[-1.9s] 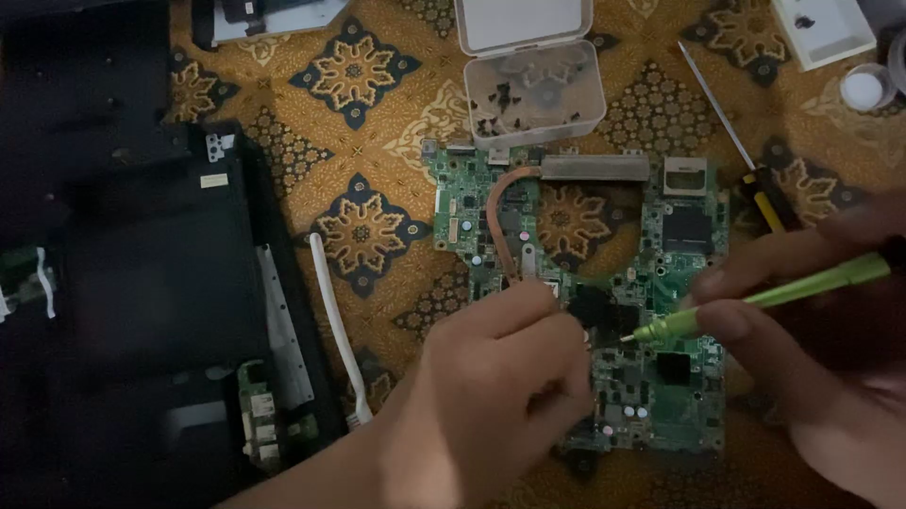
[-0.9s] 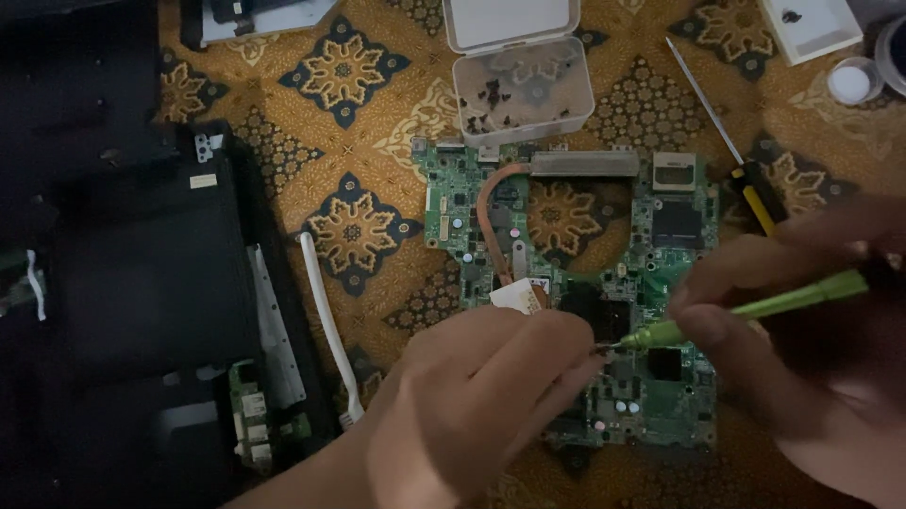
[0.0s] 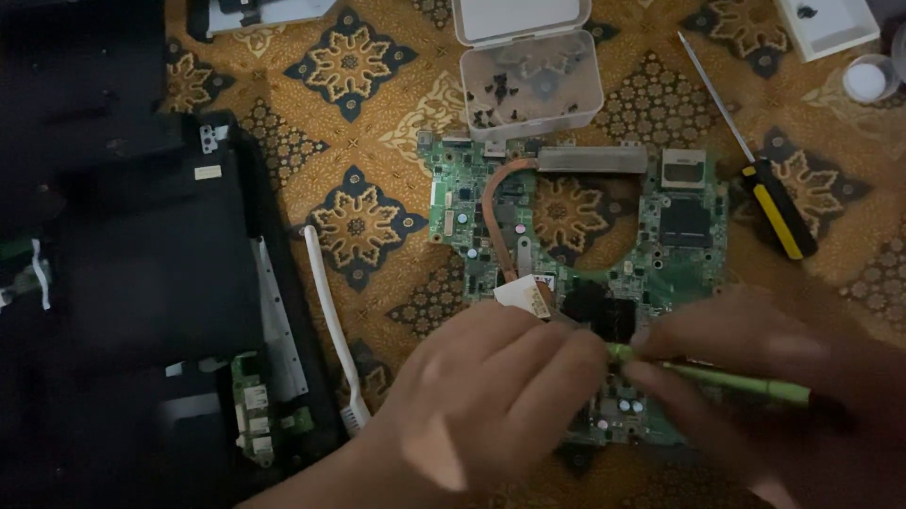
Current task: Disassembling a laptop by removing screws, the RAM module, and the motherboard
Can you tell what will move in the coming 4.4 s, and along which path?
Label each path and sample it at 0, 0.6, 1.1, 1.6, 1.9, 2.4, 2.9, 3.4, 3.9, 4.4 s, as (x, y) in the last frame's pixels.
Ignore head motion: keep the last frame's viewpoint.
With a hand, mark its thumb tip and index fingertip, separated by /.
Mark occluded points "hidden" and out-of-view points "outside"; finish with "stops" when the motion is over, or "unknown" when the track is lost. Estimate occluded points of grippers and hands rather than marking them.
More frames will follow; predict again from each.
green precision screwdriver: (722, 379) (681, 345) (658, 350) (644, 373) (644, 361) (637, 362) (648, 366) (644, 369) (642, 381) (654, 361)
left hand: (607, 372)/(598, 353) (591, 353)/(577, 323) (574, 349)/(582, 318) (571, 347)/(581, 322) (573, 351)/(580, 308) (573, 342)/(578, 308) (572, 346)/(578, 310) (573, 344)/(575, 311) (576, 344)/(565, 322) (562, 342)/(562, 301)
right hand: (653, 411)/(715, 313) (670, 367)/(644, 298) (669, 348)/(608, 313) (672, 377)/(602, 319) (659, 361)/(612, 325) (627, 374)/(608, 329) (671, 361)/(608, 332) (635, 385)/(587, 319) (658, 397)/(590, 337) (678, 328)/(610, 325)

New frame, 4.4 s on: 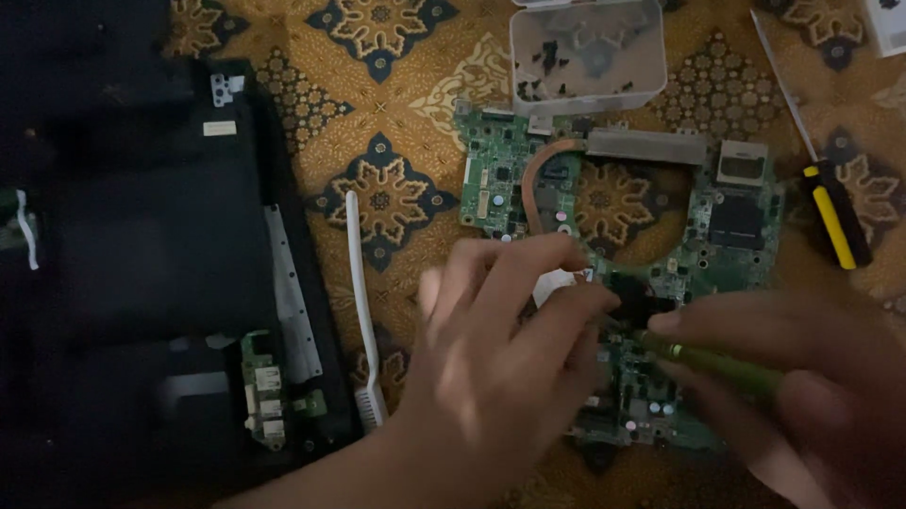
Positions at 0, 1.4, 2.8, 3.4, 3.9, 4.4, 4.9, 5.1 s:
green precision screwdriver: (711, 365) (700, 367) (707, 373) (765, 385) (722, 384) (672, 348) (701, 370) (691, 367)
left hand: (606, 337)/(612, 294) (603, 316)/(597, 276) (546, 469)/(556, 387) (524, 465)/(538, 397) (530, 463)/(538, 394) (534, 473)/(552, 394) (531, 470)/(558, 386) (528, 461)/(553, 391)
right hand: (748, 333)/(657, 322) (731, 361)/(641, 316) (737, 384)/(636, 330) (691, 380)/(700, 342) (704, 381)/(658, 318) (649, 367)/(664, 314) (661, 374)/(793, 404) (639, 381)/(791, 379)

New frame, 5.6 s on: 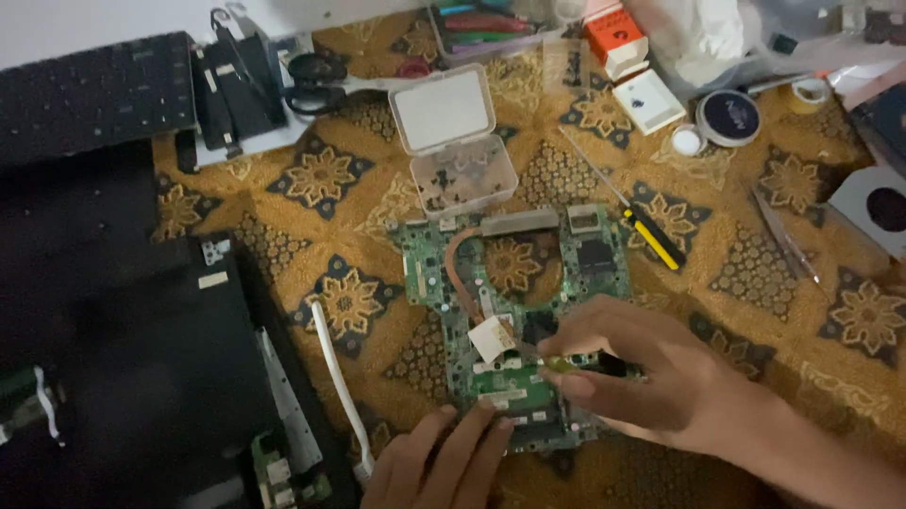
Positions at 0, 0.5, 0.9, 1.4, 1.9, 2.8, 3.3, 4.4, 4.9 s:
left hand: (507, 459)/(511, 419) (515, 456)/(512, 414) (514, 448)/(513, 414) (517, 456)/(508, 414) (515, 450)/(510, 416) (513, 435)/(508, 413) (512, 436)/(509, 413) (505, 436)/(508, 415) (515, 446)/(511, 413)
right hand: (576, 367)/(541, 354) (563, 349)/(517, 357) (577, 347)/(522, 339) (574, 387)/(528, 333) (579, 422)/(566, 329) (578, 349)/(544, 332) (585, 329)/(522, 347) (563, 377)/(540, 334) (558, 374)/(572, 331)

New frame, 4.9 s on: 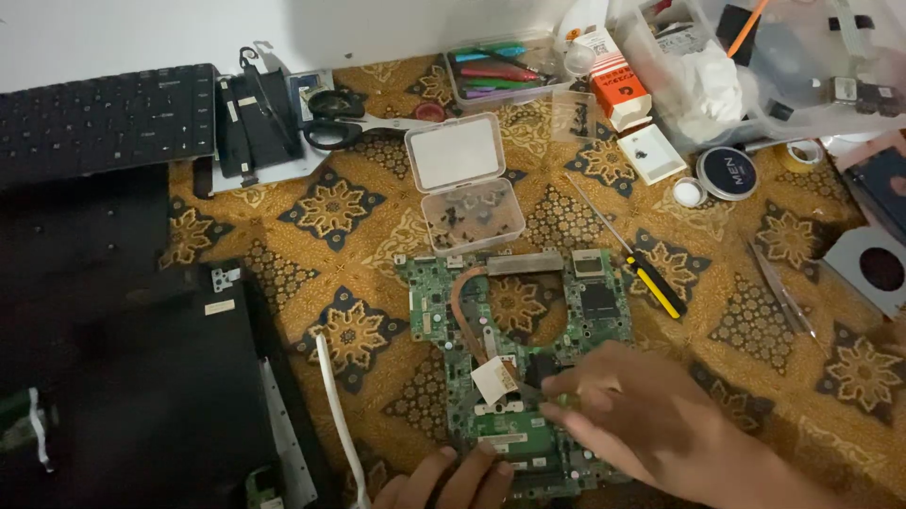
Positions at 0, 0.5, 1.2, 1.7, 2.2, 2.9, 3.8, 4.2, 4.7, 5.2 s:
green precision screwdriver: (566, 402) (569, 414) (565, 404) (565, 417) (564, 411) (559, 404) (561, 415) (558, 405) (583, 407) (598, 403)
left hand: (511, 493)/(508, 458) (511, 493)/(509, 457) (508, 492)/(507, 458) (508, 490)/(508, 457) (506, 493)/(508, 461) (510, 497)/(507, 461) (507, 489)/(508, 460) (500, 489)/(502, 464) outside/(511, 460) outside/(508, 462)
right hand: (560, 424)/(579, 390) (578, 456)/(582, 388) (566, 449)/(569, 384) (576, 462)/(533, 392) (581, 458)/(551, 409) (578, 384)/(558, 409) (569, 406)/(584, 344) (575, 414)/(580, 412) (595, 397)/(560, 377) (577, 418)/(564, 382)

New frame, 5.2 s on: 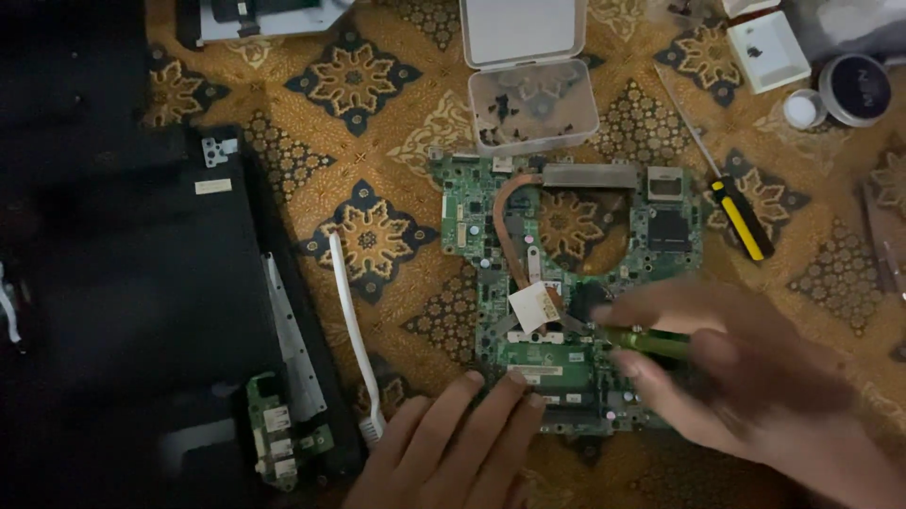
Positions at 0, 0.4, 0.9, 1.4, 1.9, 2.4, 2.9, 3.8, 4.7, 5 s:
green precision screwdriver: (651, 342) (641, 334) (795, 200) hidden hidden hidden hidden hidden hidden hidden
green laptop motherboard with copper heatsink: (578, 293) (578, 293) (578, 293) (578, 293) (622, 369) (716, 453) (698, 453) (693, 449) (637, 385) (632, 384)
left hand: (530, 472)/(540, 395) (533, 476)/(543, 397) (567, 494)/(558, 462) (498, 339)/(494, 243) (582, 251)/(583, 187) (700, 431)/(780, 313) (635, 395)/(830, 404) (796, 459)/(807, 347) (524, 299)/(588, 187) (559, 300)/(630, 212)
right hand: (623, 356)/(613, 315) (627, 346)/(608, 301) (785, 234)/(819, 129) (644, 267)/(671, 158) (659, 253)/(660, 185) (776, 362)/(874, 267) (783, 362)/(858, 309) (787, 357)/(876, 313) (679, 277)/(705, 213) (641, 286)/(690, 221)

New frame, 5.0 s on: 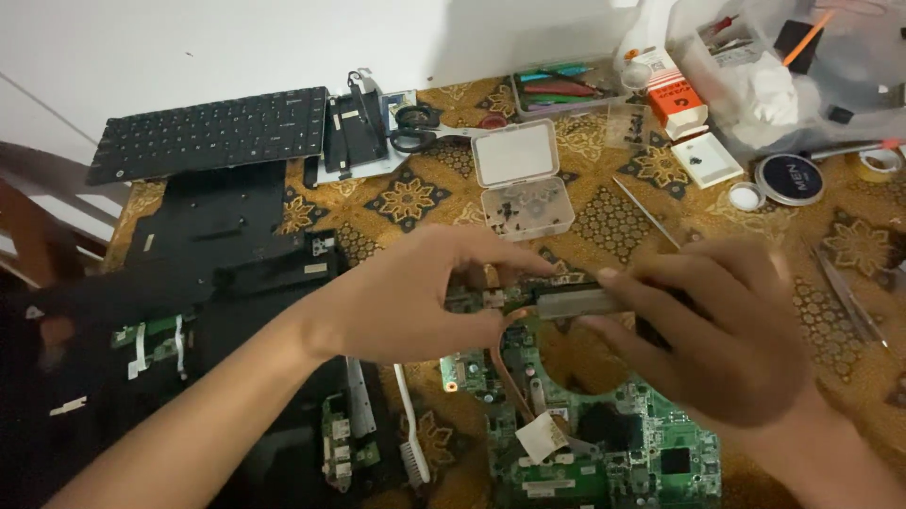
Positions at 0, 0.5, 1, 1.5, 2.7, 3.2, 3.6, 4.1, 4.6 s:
green laptop motherboard with copper heatsink: (595, 403) (594, 398) (578, 393) (576, 394) (566, 383) (549, 376) stops
left hand: (505, 315)/(561, 273) (545, 312)/(558, 278) (519, 311)/(530, 272) (528, 302)/(537, 295) (512, 298)/(517, 266) (496, 455)/(514, 396) (504, 482)/(509, 408) stops
right hand: (588, 326)/(603, 277) (609, 328)/(626, 281) (649, 285)/(671, 233) (600, 278)/(606, 289) (616, 422)/(571, 398) (598, 442)/(556, 397) (603, 433)/(570, 403) (615, 451)/(568, 419) outside/(565, 425)

